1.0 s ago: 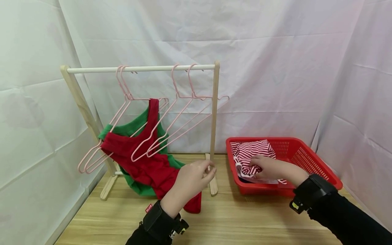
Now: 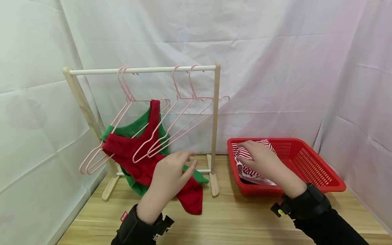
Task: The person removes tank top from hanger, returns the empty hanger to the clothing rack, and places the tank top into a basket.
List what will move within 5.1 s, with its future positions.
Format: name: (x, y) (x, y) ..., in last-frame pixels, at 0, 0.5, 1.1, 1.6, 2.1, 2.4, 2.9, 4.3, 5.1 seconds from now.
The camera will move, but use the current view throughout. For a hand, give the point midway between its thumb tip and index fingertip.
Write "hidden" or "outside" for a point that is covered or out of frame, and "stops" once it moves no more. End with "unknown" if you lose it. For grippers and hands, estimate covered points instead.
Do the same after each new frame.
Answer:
red tank top: (146, 163) (146, 163) (146, 163) (146, 163) (154, 165) (154, 165) (154, 160) (159, 171) (164, 174)
pink hanger: (128, 122) (128, 122) (128, 122) (128, 122) (132, 122) (133, 123) (133, 117) (147, 129) (158, 143)
left hand: (195, 160) (171, 157) (126, 146) (110, 142) (110, 144) (111, 147) (111, 145) (117, 161) (126, 169)
right hand: (239, 154) (228, 155) (217, 162) (212, 171) (210, 173) (211, 174) (209, 172) (211, 169) (213, 171)

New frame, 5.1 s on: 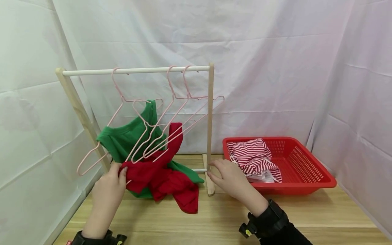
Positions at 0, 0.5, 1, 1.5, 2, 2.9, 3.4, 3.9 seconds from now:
red tank top: (159, 174) (160, 174) (160, 176) (160, 177) (163, 182) (170, 188) (176, 187) (177, 184)
pink hanger: (153, 143) (152, 151) (152, 157) (152, 161) (159, 169) (176, 180) (185, 178) (189, 172)
left hand: (121, 169) (121, 175) (121, 180) (117, 186) (121, 191) (136, 195) (143, 192) (145, 183)
right hand: (208, 170) (209, 171) (208, 170) (208, 167) (209, 166) (211, 176) (220, 177) (228, 170)

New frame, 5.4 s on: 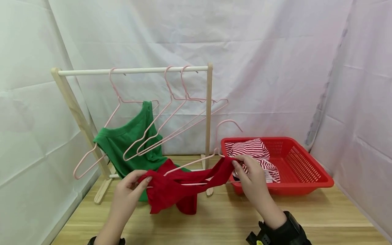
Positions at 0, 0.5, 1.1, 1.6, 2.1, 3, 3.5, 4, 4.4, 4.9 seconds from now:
red tank top: (183, 186) (180, 183) (182, 184) (184, 187) (185, 203) (188, 200) stops
pink hanger: (211, 165) (217, 160) (217, 160) (214, 161) (206, 167) (199, 157) (190, 154) (181, 154) (174, 154) (165, 153)
left hand: (149, 178) (142, 174) (145, 173) (151, 175) (155, 177) (141, 177) (129, 177) (117, 177) (108, 179) (96, 181)
right hand: (233, 162) (239, 160) (239, 160) (237, 162) (229, 163) (229, 152) (232, 153) (235, 153) (238, 153) (234, 156)

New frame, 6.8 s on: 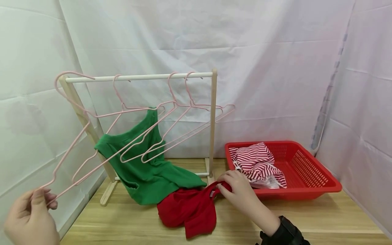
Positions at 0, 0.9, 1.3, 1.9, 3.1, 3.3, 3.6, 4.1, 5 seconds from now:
pink hanger: (100, 135) (123, 125) (137, 120) (145, 117) (155, 121) stops
left hand: (41, 190) (71, 170) (88, 162) (107, 148) (119, 147) (116, 148) (113, 152) (150, 164) (183, 172)
right hand: (218, 185) (214, 184) (211, 184) (202, 181) (200, 182) (200, 183) (198, 187) (180, 197) (195, 203)

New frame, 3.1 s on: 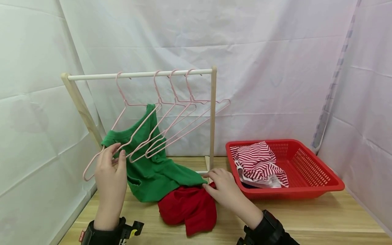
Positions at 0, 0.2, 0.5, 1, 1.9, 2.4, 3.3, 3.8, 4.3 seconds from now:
red tank top: (189, 208) (189, 208) (189, 208) (189, 208) (189, 206) (192, 205) (189, 211) (191, 202) (191, 190)
left hand: (119, 149) (116, 150) (113, 154) (151, 166) (184, 173) (183, 176) (181, 181) (179, 177) (178, 171)
right hand: (202, 183) (202, 184) (199, 188) (182, 198) (197, 203) (200, 203) (192, 212) (196, 196) (202, 183)

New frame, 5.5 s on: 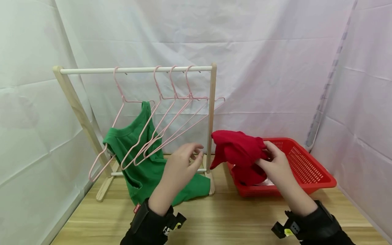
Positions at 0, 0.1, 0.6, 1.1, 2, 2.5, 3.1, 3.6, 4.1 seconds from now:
red tank top: (241, 154) (245, 153) (265, 150) (282, 152) (282, 164) stops
left hand: (203, 152) (209, 151) (229, 154) (238, 159) (230, 162) (226, 164) (213, 166) (192, 160) (165, 155)
right hand: (254, 151) (259, 150) (284, 148) (299, 152) (302, 162) (278, 165) (240, 159) (222, 161) (213, 162)

